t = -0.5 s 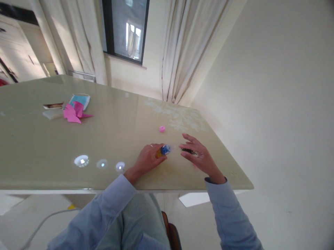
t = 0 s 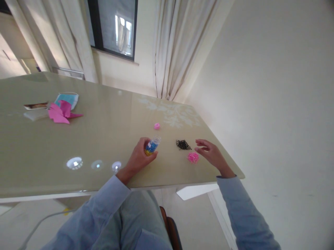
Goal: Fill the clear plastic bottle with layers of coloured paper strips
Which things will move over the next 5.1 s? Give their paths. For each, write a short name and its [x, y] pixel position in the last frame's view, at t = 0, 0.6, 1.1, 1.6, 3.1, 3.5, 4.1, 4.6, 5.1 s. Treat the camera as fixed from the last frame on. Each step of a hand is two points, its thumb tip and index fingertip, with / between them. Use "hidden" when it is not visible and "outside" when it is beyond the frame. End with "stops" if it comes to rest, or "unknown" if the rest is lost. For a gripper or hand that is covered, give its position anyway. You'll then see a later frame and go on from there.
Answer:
small bunch of black strips: hidden hidden [184, 142] [186, 139] [161, 136] stops
left hand: [156, 151]/[151, 143] [156, 150]/[150, 145] [155, 149]/[153, 146] [156, 150]/[154, 147] [158, 151]/[156, 146] [158, 152]/[156, 146] [158, 152]/[157, 146] [157, 149]/[155, 145] [156, 149]/[154, 143]
right hand: [196, 148]/[195, 141] [184, 148]/[181, 142] [184, 141]/[181, 141] [185, 138]/[184, 137] [163, 136]/[160, 135] [164, 139]/[159, 141] [164, 139]/[161, 142] [162, 138]/[161, 141] [165, 134]/[161, 138]

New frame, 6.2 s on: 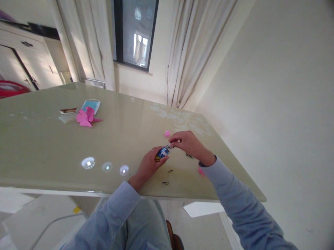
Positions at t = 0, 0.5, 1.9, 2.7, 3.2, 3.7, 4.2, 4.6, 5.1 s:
clear plastic bottle with coloured layers: [163, 153] [163, 152] [162, 152] [161, 152] [164, 152] [184, 157] [187, 161] stops
left hand: [166, 157]/[164, 149] [166, 156]/[163, 148] [166, 157]/[164, 148] [165, 157]/[162, 150] [167, 158]/[165, 148] [148, 169]/[150, 172] [159, 152]/[159, 155] [158, 152]/[158, 154] [165, 178]/[163, 181]
right hand: [171, 144]/[169, 144] [173, 142]/[168, 136] [180, 147]/[167, 135] [174, 146]/[159, 138] [163, 158]/[162, 145] [186, 156]/[186, 151] [187, 160]/[189, 155] stops

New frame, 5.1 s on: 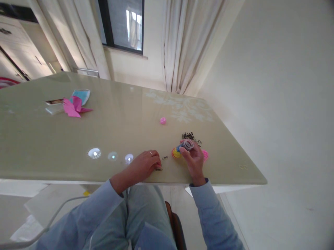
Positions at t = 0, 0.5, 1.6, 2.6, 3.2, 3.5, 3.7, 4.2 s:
clear plastic bottle with coloured layers: [182, 149] [182, 149] [187, 158] [185, 158] stops
left hand: [160, 165]/[159, 168] [161, 174]/[160, 167] [172, 145]/[173, 148] [188, 137]/[188, 134] [185, 141]/[185, 138] [186, 139]/[186, 138] [185, 136]/[186, 137] [183, 131]/[178, 135]
right hand: [181, 148]/[184, 142] [181, 148]/[183, 143] [185, 158]/[187, 151] [182, 158]/[185, 152] [183, 157]/[185, 152] [182, 157]/[185, 152] stops

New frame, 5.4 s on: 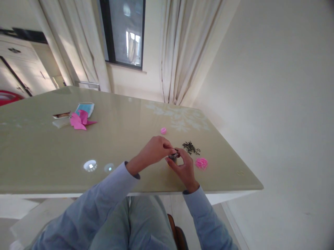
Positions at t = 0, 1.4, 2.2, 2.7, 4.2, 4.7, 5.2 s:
clear plastic bottle with coloured layers: [173, 158] [175, 156] [168, 149] [161, 151] stops
left hand: [174, 151]/[172, 154] [173, 147]/[175, 150] [172, 160]/[170, 150] [164, 158]/[162, 149] stops
right hand: [168, 158]/[172, 152] [170, 154]/[173, 149] [172, 154]/[174, 141] [176, 175]/[175, 178] [196, 151]/[194, 151] [192, 148]/[195, 153] [188, 152]/[192, 152]

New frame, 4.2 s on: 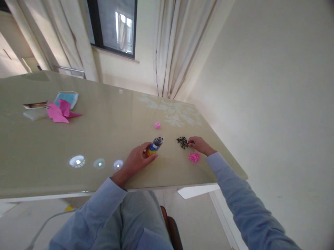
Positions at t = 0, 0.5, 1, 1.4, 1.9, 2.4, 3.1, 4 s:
clump of black strips: [183, 142] [183, 142] [181, 140] [181, 140] [180, 139] [179, 139] [178, 139] [168, 139]
right hand: [190, 145]/[188, 145] [185, 143]/[189, 147] [182, 146]/[185, 147] [184, 145]/[184, 147] [186, 142]/[187, 143] [184, 139]/[185, 141] [183, 139]/[183, 141] [167, 140]/[166, 144]

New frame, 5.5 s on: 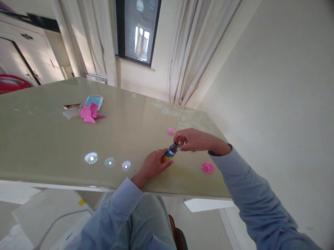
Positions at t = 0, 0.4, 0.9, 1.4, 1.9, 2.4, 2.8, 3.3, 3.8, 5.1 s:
clear plastic bottle with coloured layers: [170, 153] [169, 153] [170, 154] [170, 156] [170, 155] [169, 156] [169, 155] [172, 155] [184, 165] [185, 167]
left hand: [171, 161]/[170, 152] [171, 161]/[169, 152] [171, 162]/[170, 152] [172, 163]/[171, 152] [171, 163]/[170, 151] [171, 163]/[171, 152] [170, 162]/[170, 151] [175, 164]/[174, 154] [181, 148]/[180, 140] [188, 142]/[186, 144]
right hand: [183, 147]/[177, 146] [180, 145]/[176, 145] [179, 145]/[178, 143] [176, 150]/[174, 147] [179, 148]/[179, 143] [178, 152]/[177, 150] [177, 147]/[179, 145] [174, 162]/[173, 150] [182, 167]/[183, 159] [182, 167]/[183, 162]

